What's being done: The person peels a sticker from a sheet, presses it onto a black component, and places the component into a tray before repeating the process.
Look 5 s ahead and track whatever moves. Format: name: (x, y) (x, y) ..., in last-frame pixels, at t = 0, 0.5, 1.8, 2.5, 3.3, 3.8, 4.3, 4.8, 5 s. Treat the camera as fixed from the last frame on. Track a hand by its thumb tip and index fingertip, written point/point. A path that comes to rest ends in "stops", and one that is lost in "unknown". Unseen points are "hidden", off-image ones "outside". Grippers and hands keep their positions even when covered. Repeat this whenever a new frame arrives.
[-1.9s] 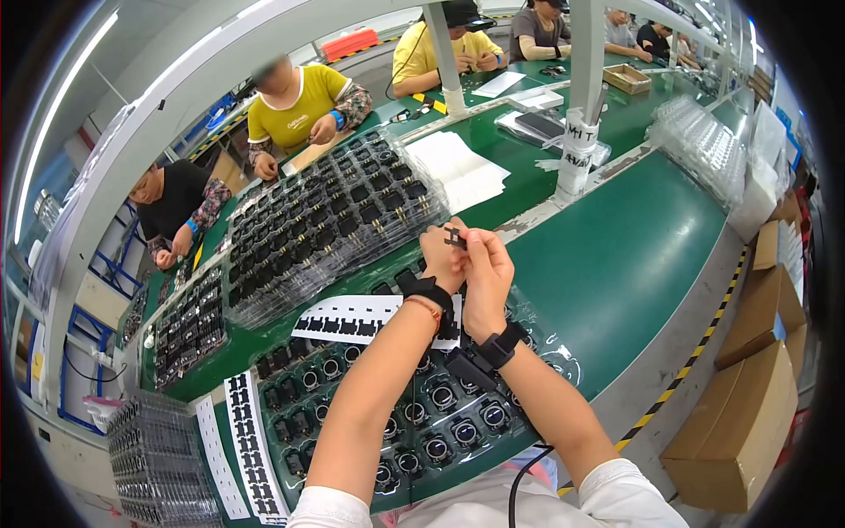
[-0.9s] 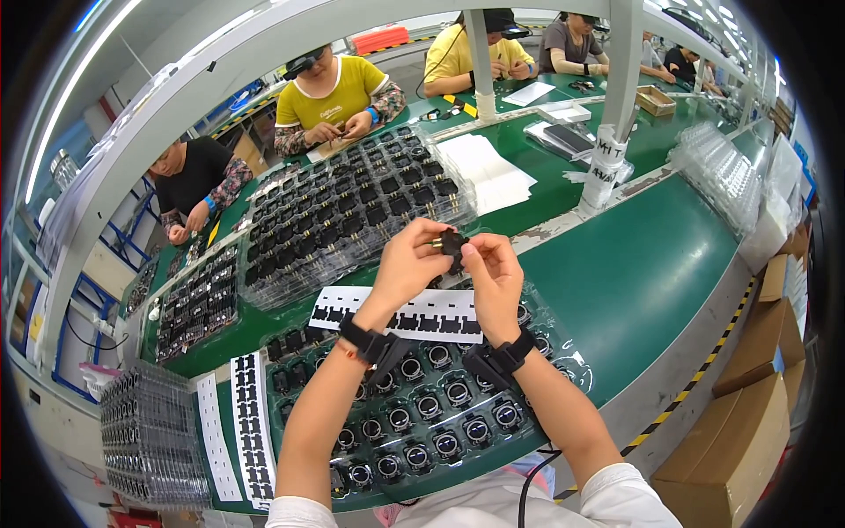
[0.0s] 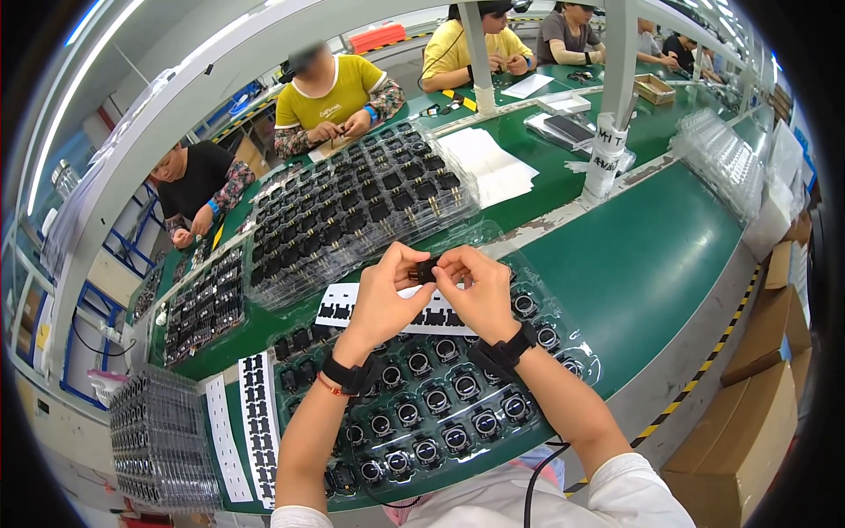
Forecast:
white sticker sheet: (399, 309) (399, 309) (399, 309) (361, 292) (358, 325) (393, 332) (421, 356) stops
black component with brass pins: (425, 269) (433, 252) (484, 238) (475, 246) stops
black sticker: (426, 268) (438, 249) (489, 236) hidden hidden hidden hidden hidden hidden
black sticker: (326, 310) (326, 310) (326, 310) (292, 308) (324, 330) (375, 364) stops
black sticker: hidden hidden hidden (309, 309) (333, 335) hidden hidden hidden hidden
black sticker: hidden hidden hidden (327, 308) (342, 340) hidden hidden hidden hidden
black sticker: hidden hidden hidden (350, 307) (359, 342) hidden hidden hidden hidden
left hand: (432, 286)/(426, 260) (428, 247)/(419, 238) (487, 233)/(471, 234) (321, 342)/(312, 339) (298, 366)/(306, 362) (350, 391)/(347, 386) (350, 388)/(347, 388) (349, 384)/(336, 367) (351, 383)/(333, 363)
right hand: (438, 270)/(445, 266) (444, 272)/(458, 269) (467, 305)/(462, 264) (438, 300)/(427, 276) (419, 323)/(398, 294) (348, 388)/(337, 378) (351, 386)/(351, 380) (351, 376)/(349, 370) (350, 377)/(349, 372)

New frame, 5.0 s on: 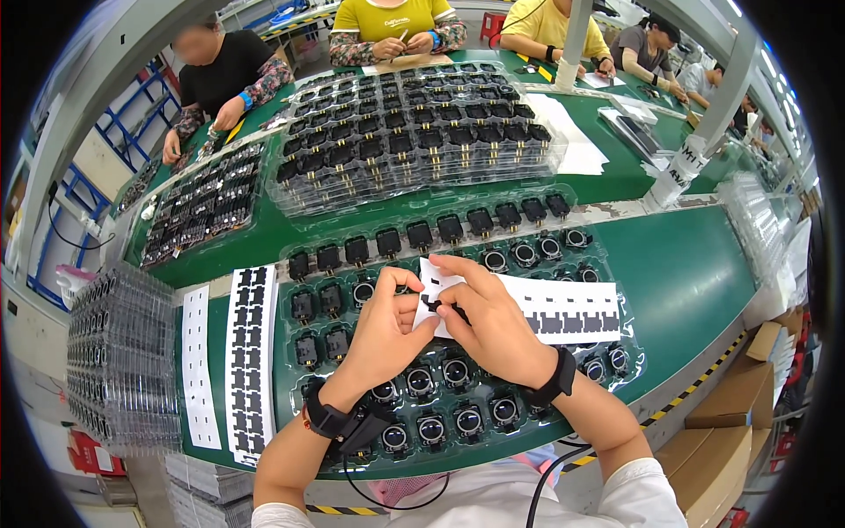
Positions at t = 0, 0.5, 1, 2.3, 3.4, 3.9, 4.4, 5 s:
black component with brass pins: (363, 293) (363, 293) (363, 293) hidden (429, 285) (434, 296) (421, 301) (364, 293)
black sticker: (432, 304) (439, 299) (433, 307) (467, 274) (450, 278) (446, 294) (433, 304) (368, 295)
left hand: (436, 321)/(418, 289) (435, 315)/(417, 278) (430, 318)/(411, 279) (378, 282)/(361, 271) (444, 305)/(438, 270) (456, 322)/(450, 286) (434, 312)/(439, 283) (381, 293)/(375, 275)
right hand: (447, 312)/(449, 303) (453, 306)/(456, 299) (448, 312)/(449, 308) (487, 273)/(480, 254) (478, 289)/(480, 279) (469, 301)/(479, 289) (466, 332)/(491, 306) (473, 352)/(469, 307)

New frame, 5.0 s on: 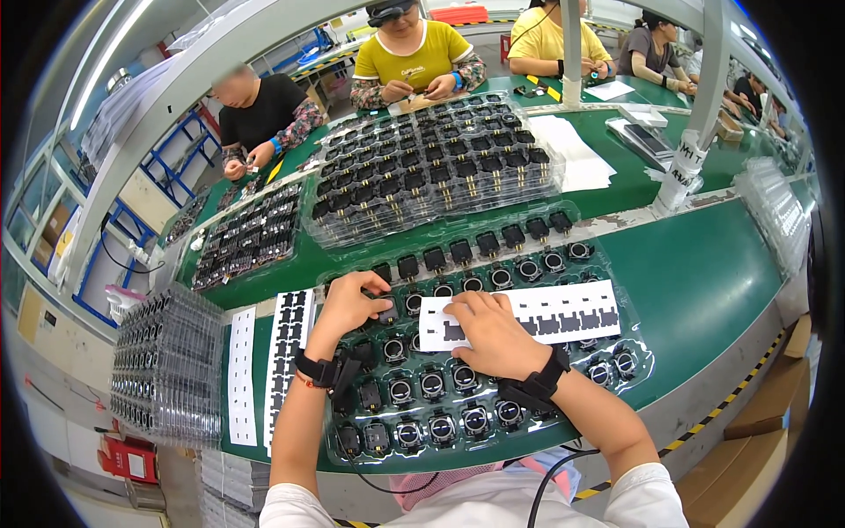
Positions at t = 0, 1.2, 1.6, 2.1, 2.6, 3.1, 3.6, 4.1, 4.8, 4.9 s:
white sticker sheet: (522, 317) (526, 323) (550, 299) (546, 306) (519, 309) (508, 311) (497, 309) (541, 296) stops
black component with brass pins: (413, 304) hidden hidden hidden hidden hidden hidden hidden (438, 293) (439, 291)
black sticker: (454, 333) (466, 283) (462, 284) (458, 285) (453, 286) (453, 285) (466, 278) (474, 274) (451, 276) (445, 284)
left hand: (388, 305)/(383, 291) (460, 298)/(467, 293) (470, 281)/(475, 264) (461, 289)/(462, 273) (443, 302)/(446, 286) (437, 303)/(441, 292) (434, 299)/(438, 290) (430, 293)/(422, 280) (434, 311)/(434, 277) (433, 309)/(433, 275)
right hand: (459, 351)/(452, 313) (454, 312)/(466, 256) (496, 283)/(497, 260) (483, 293)/(484, 284) (457, 299)/(460, 298) (459, 297)/(460, 290) (477, 277)/(474, 272) (478, 275)/(467, 265) (471, 279)/(471, 273) (469, 280)/(469, 274)

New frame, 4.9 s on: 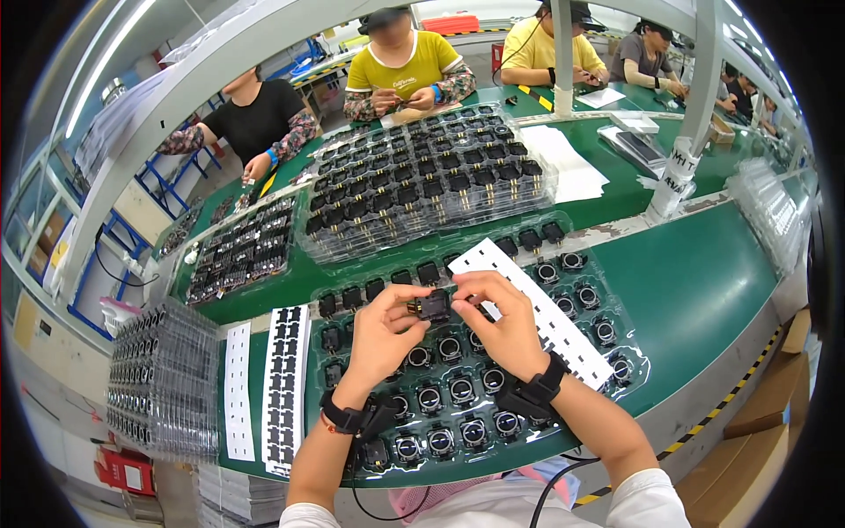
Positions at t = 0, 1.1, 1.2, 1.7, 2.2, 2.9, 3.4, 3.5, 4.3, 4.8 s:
white sticker sheet: (539, 308) (539, 308) (539, 308) (539, 308) (542, 311) (482, 295) (480, 291) (480, 290) (492, 297) (513, 298)
black component with brass pins: (433, 308) (435, 325) (436, 325) (408, 323) (409, 320) hidden hidden hidden hidden hidden
black sticker: (440, 301) (436, 322) (437, 322) (408, 323) (409, 320) hidden hidden hidden hidden hidden
black sticker: hidden (487, 293) (487, 293) hidden hidden (444, 285) (454, 296) (453, 296) (477, 285) (481, 283)
left hand: (428, 327)/(428, 293) (437, 343)/(430, 314) (437, 342)/(430, 315) (412, 322)/(406, 298) (407, 317)/(399, 301) (440, 296)/(444, 288) (444, 315)/(446, 302) (444, 315)/(446, 301) (458, 317)/(457, 301) (464, 312)/(463, 294)
right hand: (463, 299)/(464, 293) (446, 324)/(450, 315) (446, 324)/(453, 315) (461, 322)/(473, 306) (505, 319)/(499, 300) (460, 318)/(463, 298) (464, 314)/(471, 306) (464, 315)/(470, 306) (491, 288)/(491, 278) (498, 286)/(504, 278)

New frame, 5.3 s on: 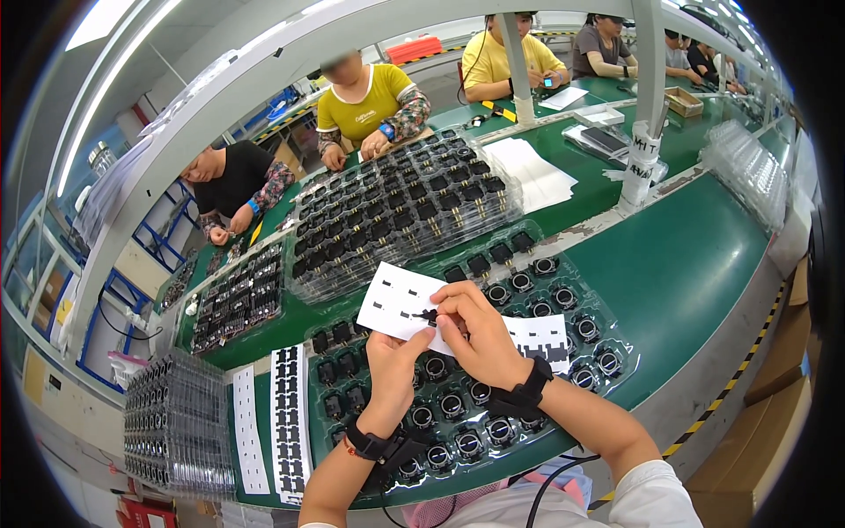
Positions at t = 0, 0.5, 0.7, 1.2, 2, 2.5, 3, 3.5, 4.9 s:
white sticker sheet: (459, 325) (458, 327) (457, 327) (456, 325) (464, 326) (460, 331) (458, 333) (455, 339) (518, 319)
left hand: (429, 328)/(418, 307) (430, 329)/(420, 310) (430, 329)/(420, 310) (430, 331)/(418, 313) (436, 332)/(427, 314) (430, 330)/(422, 315) (425, 333)/(415, 314) (425, 334)/(412, 311) (420, 344)/(407, 315)

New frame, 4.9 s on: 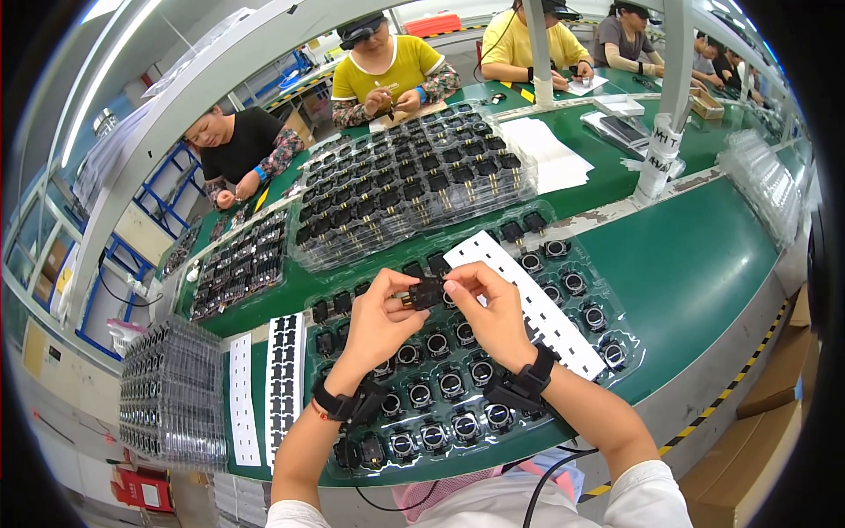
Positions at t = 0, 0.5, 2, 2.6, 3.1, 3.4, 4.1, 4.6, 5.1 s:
white sticker sheet: (528, 298) (528, 298) (528, 298) (526, 305) (522, 307) (472, 289) (447, 286) (452, 288) (454, 291)
left hand: (426, 317)/(414, 285) (425, 318)/(410, 287) (440, 314)/(430, 278) (439, 315)/(417, 293) (457, 311)/(455, 318) (419, 284)/(435, 288) (427, 305)/(429, 294) (434, 309)/(433, 294) (435, 307)/(433, 291)
right hand: (452, 286)/(452, 282) (442, 299)/(443, 293) (463, 316)/(472, 314) (461, 321)/(471, 309) (483, 311)/(469, 282) (446, 312)/(437, 275) (444, 308)/(446, 291) (451, 296)/(453, 286) (461, 283)/(465, 276)

